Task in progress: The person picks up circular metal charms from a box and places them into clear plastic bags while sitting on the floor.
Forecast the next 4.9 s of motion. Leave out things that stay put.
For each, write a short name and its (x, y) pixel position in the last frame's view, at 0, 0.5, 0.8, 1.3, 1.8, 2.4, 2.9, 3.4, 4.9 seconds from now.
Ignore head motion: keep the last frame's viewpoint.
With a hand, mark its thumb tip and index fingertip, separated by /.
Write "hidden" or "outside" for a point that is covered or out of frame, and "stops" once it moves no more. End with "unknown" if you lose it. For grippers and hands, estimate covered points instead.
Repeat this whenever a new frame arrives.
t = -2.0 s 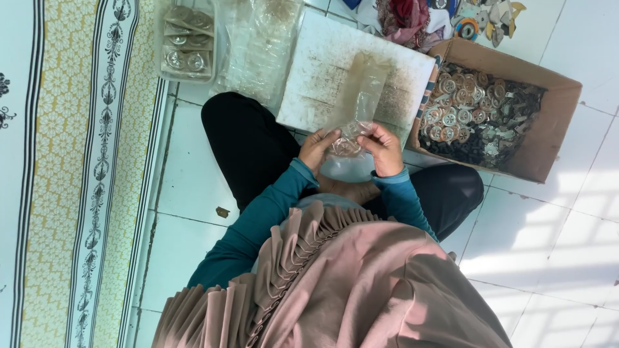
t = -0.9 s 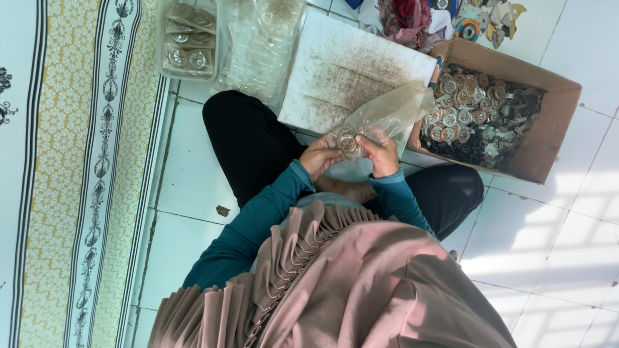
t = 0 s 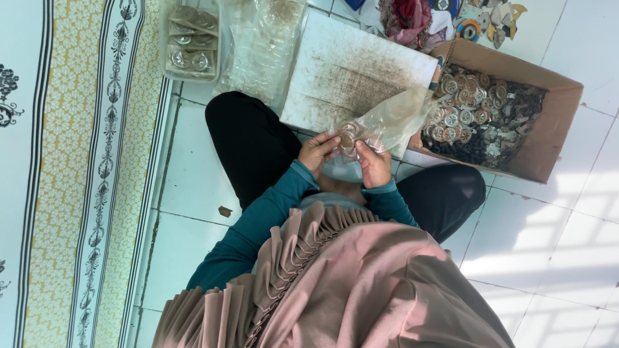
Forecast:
clear plastic bag with metal charms: (375, 126) (388, 124) (393, 115) (366, 147) (358, 148) (361, 142) (359, 148) (357, 142) (352, 113)
left hand: (342, 138)/(340, 131) (350, 145)/(347, 136) (353, 151)/(351, 143) (331, 130)/(331, 119) (358, 119)/(367, 106) (363, 110)/(356, 108) (356, 109)/(357, 114) (363, 123)/(360, 108) (344, 96)/(350, 81)
right hand: (351, 135)/(357, 136) (360, 133)/(366, 133) (359, 138)/(365, 134) (351, 181)/(353, 193) (362, 120)/(372, 102) (372, 124)/(385, 102) (377, 122)/(392, 95) (373, 123)/(382, 102) (351, 101)/(362, 80)

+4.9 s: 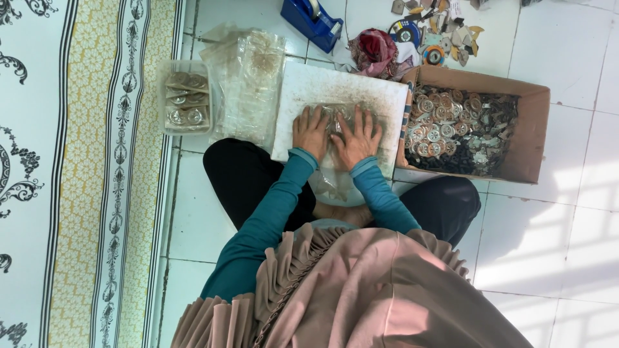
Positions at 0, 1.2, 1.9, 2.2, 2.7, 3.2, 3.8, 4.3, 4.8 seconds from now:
left hand: (326, 131)/(329, 117) (327, 162)/(334, 142) (330, 169)/(342, 163) (327, 177)/(335, 170) (324, 179)/(333, 170) (326, 180)/(333, 169) (327, 179)/(334, 170) (326, 180)/(336, 167) (316, 172)/(338, 145)
right hand: (332, 135)/(338, 115) (344, 167)/(349, 144) (354, 171)/(344, 159) (350, 177)/(339, 168) (355, 188)/(344, 177) (326, 186)/(326, 185) (330, 195)/(344, 175) (352, 181)/(345, 172) (359, 179)/(346, 148)

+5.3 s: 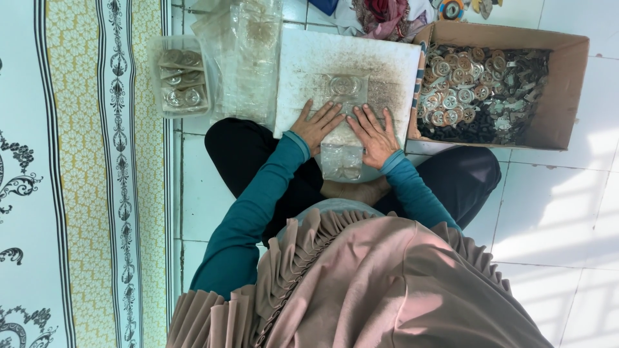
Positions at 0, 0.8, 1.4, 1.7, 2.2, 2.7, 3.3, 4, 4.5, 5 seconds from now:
clear plastic bag with metal charms: (343, 124) (345, 109) (343, 105) (343, 104) (344, 102) (343, 102) (342, 103) (344, 102) (344, 99) (345, 97)
left hand: (319, 146)/(344, 115) (330, 134)/(333, 117) (322, 123)/(321, 98) (321, 121)/(318, 96) (327, 129)/(343, 116) (324, 135)/(341, 109) (323, 132)/(338, 106) (329, 134)/(327, 126) (332, 126)/(328, 122) (331, 121)/(324, 118)
right hand: (369, 148)/(346, 116) (361, 121)/(361, 116) (356, 120)/(366, 122) (359, 117)/(368, 122) (356, 122)/(361, 114) (357, 121)/(356, 105) (353, 122)/(354, 102) (353, 136)/(357, 124) (359, 130)/(364, 122) (360, 121)/(366, 115)

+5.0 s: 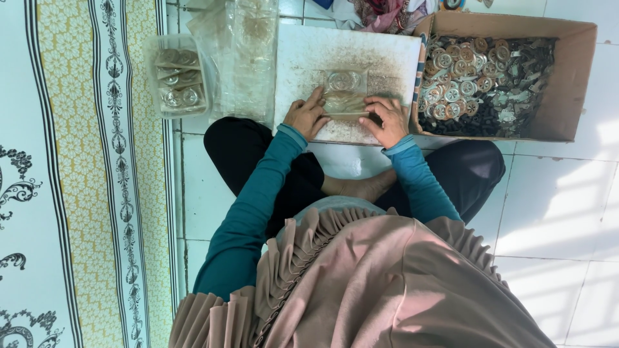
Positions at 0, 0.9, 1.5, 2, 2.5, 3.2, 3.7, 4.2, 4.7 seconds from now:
left hand: (330, 118)/(324, 116) (332, 104)/(323, 105) (325, 101)/(317, 94) (338, 116)/(345, 107) (338, 107)/(338, 107) (334, 95)/(331, 91) (334, 76)/(329, 76) (345, 101)/(348, 81) (351, 106)/(353, 81)
right hand: (360, 118)/(367, 112) (360, 109)/(367, 112) (358, 106)/(372, 107) (358, 106)/(364, 103) (356, 115)/(359, 101) (364, 93)/(367, 100) (362, 79)/(368, 86) (358, 80)/(369, 84) (372, 66)/(375, 70)

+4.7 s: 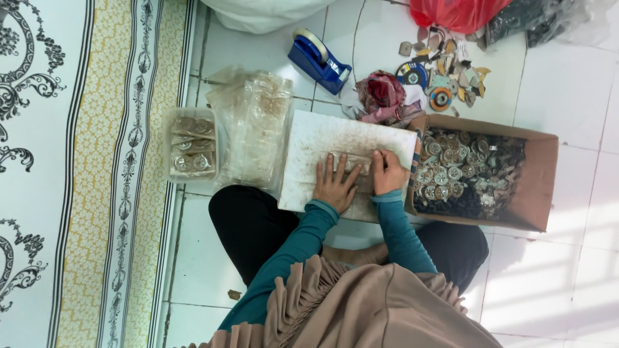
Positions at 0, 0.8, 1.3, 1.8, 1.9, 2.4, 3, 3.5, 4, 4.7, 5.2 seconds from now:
strip of clear adhesive tape: hidden (336, 63) (344, 67) (347, 79) (345, 78) (346, 87) (371, 119) (366, 156) (356, 156) stops
right hand: (377, 150)/(379, 153) (344, 69)/(344, 67) (351, 68)/(353, 70) (351, 81)/(356, 81) (349, 77)/(351, 78) (351, 91)/(354, 94) (378, 116)/(377, 113) (372, 159)/(373, 154) (358, 161)/(361, 156) (360, 158)/(363, 153) (359, 158)/(365, 153)

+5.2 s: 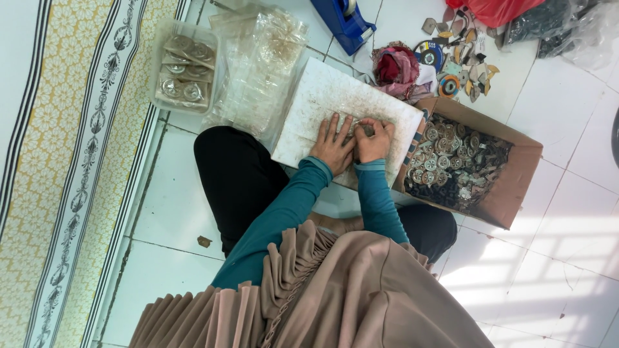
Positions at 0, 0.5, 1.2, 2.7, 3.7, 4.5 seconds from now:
clear plastic bag with metal charms: (351, 128) (352, 127) (351, 125) (354, 129) (358, 135) (350, 146)
left hand: (353, 149)/(361, 131) (353, 149)/(360, 133) (352, 149)/(362, 132) (351, 149)/(361, 127) (351, 151)/(360, 128) (347, 151)/(346, 137)
right hand: (357, 126)/(364, 122) (358, 124)/(364, 117) (357, 112)/(371, 113) (357, 116)/(371, 116) (363, 143)/(367, 130) (372, 139)/(366, 143)

